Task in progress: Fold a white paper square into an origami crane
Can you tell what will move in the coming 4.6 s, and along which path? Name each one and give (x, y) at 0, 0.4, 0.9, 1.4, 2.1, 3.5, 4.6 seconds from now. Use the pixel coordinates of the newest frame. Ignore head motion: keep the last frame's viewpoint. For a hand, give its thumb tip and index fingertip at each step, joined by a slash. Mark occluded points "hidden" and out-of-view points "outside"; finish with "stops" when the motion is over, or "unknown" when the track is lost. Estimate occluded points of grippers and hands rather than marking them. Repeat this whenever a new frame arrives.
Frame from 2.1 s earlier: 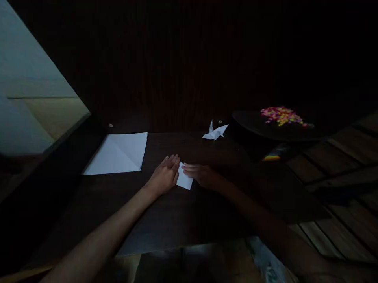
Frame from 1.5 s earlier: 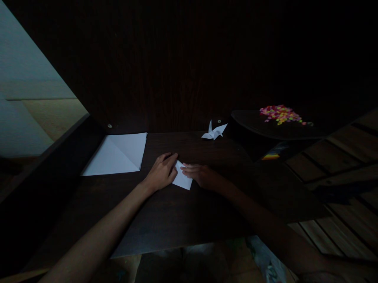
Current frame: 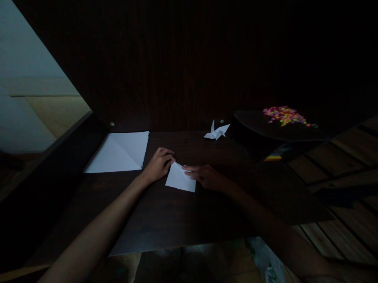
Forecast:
left hand: (173, 161)/(176, 162) (171, 162)/(177, 163) (173, 162)/(175, 163) (173, 163)/(174, 166) (171, 169)/(176, 164) (180, 179)/(179, 166) (180, 178)/(181, 164)

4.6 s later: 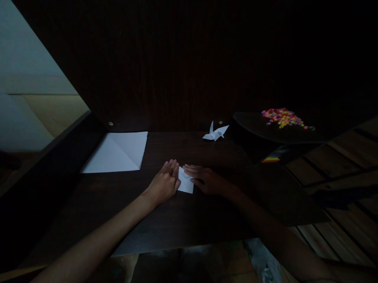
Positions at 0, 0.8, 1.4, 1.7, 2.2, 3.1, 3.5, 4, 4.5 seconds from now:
folded white paper square: (182, 180) (183, 179) (183, 179) (183, 180) (184, 180) (184, 180) (184, 180) (184, 184) (181, 190)
left hand: (178, 178)/(180, 165) (178, 179)/(181, 166) (182, 180)/(185, 169) (185, 181)/(184, 169) (186, 181)/(184, 168) (186, 182)/(185, 169) (187, 182)/(185, 168) (188, 183)/(182, 177) (185, 182)/(183, 177)
right hand: (191, 181)/(180, 173) (193, 182)/(184, 176) (196, 183)/(187, 178) (195, 181)/(191, 177) (194, 180)/(192, 179) (198, 184)/(196, 183) (201, 177)/(195, 175) (192, 181)/(193, 179) (187, 177)/(187, 173)

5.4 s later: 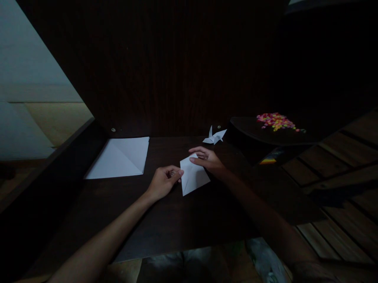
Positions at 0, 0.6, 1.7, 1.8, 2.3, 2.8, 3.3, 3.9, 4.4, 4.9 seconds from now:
left hand: (186, 172)/(183, 176) (184, 171)/(182, 175) (185, 177)/(184, 174) (186, 177)/(184, 174) (191, 192)/(184, 170) (184, 177)/(181, 167) (187, 186)/(184, 175) (187, 184)/(182, 171) (187, 185)/(183, 171) (187, 185)/(189, 173)
right hand: (189, 161)/(189, 153) (188, 168)/(188, 157) (187, 173)/(189, 170) (187, 175)/(189, 170) (187, 177)/(184, 169) (189, 176)/(185, 171) (190, 173)/(185, 171) (205, 167)/(194, 167) (200, 174)/(197, 174) (192, 170)/(192, 168)

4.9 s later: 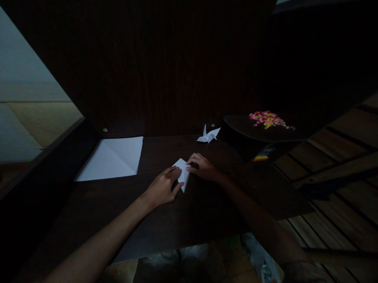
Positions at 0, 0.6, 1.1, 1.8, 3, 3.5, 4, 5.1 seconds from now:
right hand: (187, 169)/(186, 167) (186, 169)/(187, 167) (185, 166)/(187, 167) (185, 166)/(187, 167) (188, 165)/(189, 167) (189, 170)/(192, 174) (187, 176)/(190, 169) (189, 166)/(189, 167)

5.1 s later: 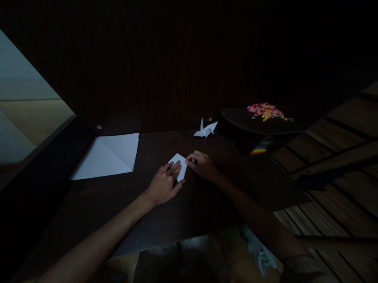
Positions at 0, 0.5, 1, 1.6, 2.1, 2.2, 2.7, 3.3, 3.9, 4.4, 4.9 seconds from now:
right hand: (187, 161)/(187, 162) (187, 161)/(187, 161) (187, 164)/(186, 162) (182, 181)/(182, 172) (182, 182)/(182, 173) (182, 182)/(182, 173) (181, 184)/(183, 173) (180, 186)/(182, 172) (182, 184)/(183, 173) (188, 161)/(186, 161) (188, 160)/(187, 162)

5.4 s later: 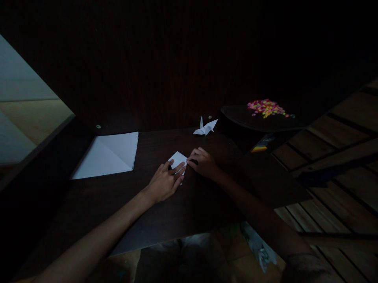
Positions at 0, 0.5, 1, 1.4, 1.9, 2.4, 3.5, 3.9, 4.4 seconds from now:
folded white paper square: (179, 166) (179, 166) (178, 166) (176, 162) (179, 164) (177, 161) (179, 174) (180, 178) (181, 180)
left hand: (182, 179)/(187, 168) (182, 179)/(184, 162) (182, 181)/(181, 169) (174, 176)/(179, 165) (177, 173)/(181, 165) (174, 165)/(177, 162) (176, 169)/(175, 166) (174, 169)/(177, 169) (174, 175)/(178, 172)
right hand: (188, 161)/(187, 163) (185, 170)/(188, 163) (188, 168)/(187, 159) (186, 166)/(182, 162) (185, 163)/(184, 166) (186, 157)/(186, 142) (182, 167)/(178, 163) (182, 167)/(179, 168) (183, 183)/(179, 170)

